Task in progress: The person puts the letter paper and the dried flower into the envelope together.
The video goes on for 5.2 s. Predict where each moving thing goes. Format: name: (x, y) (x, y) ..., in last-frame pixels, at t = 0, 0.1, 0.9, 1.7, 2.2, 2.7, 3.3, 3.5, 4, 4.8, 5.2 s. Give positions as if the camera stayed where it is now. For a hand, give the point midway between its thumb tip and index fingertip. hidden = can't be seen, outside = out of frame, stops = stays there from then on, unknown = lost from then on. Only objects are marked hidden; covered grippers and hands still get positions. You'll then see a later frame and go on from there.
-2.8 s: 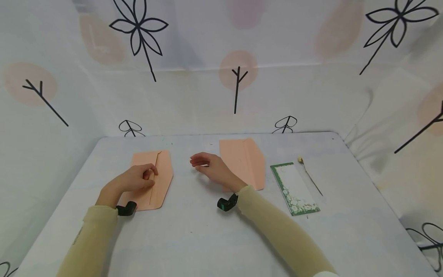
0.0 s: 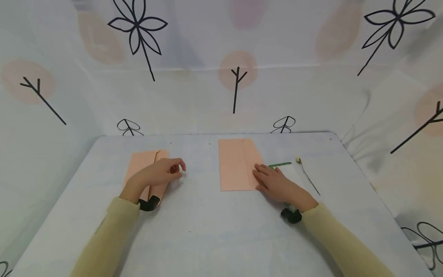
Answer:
left hand: (188, 174) (197, 172) (233, 163) (252, 170) (254, 172) (256, 172) (252, 169) stops
right hand: (262, 180) (262, 180) (261, 179) (262, 180) (262, 180) (262, 180) (261, 180) (262, 180) (262, 180) (274, 169) (291, 169)

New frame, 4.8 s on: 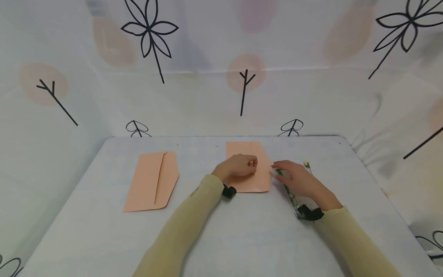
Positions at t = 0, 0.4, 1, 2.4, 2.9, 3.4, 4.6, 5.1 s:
green-bordered letter paper: (296, 199) (296, 199) (296, 199) (297, 189) (293, 190) (287, 188) (278, 162) (277, 154)
right hand: (281, 172) (298, 172) (305, 181) (306, 187) (309, 186) (310, 184) (305, 161) (296, 151)

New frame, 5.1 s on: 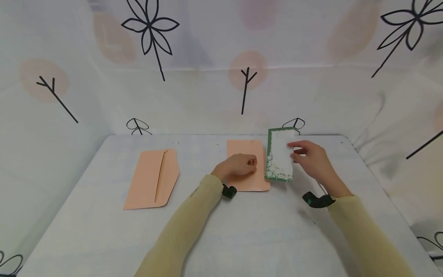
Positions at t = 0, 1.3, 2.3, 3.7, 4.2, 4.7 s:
green-bordered letter paper: (280, 155) (270, 161) (263, 165) (258, 163) (255, 164) hidden
right hand: (297, 150) (283, 157) (273, 164) (268, 161) (264, 161) (263, 159)

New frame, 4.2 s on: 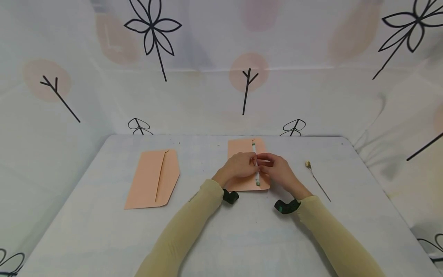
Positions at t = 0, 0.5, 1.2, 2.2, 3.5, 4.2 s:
right hand: (265, 162) (264, 159) (265, 164) (321, 173) (333, 193) (335, 194)

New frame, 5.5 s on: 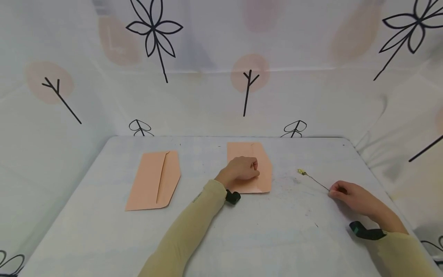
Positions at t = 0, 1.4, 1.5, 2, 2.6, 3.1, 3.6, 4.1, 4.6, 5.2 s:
dried flower: (315, 180) (316, 171) (316, 169) (312, 162) (292, 159) (277, 159) (264, 160) (257, 161) (256, 162) hidden
right hand: (337, 194) (336, 187) (335, 186) (323, 181) (301, 177) (284, 174) (272, 174) (267, 173) stops

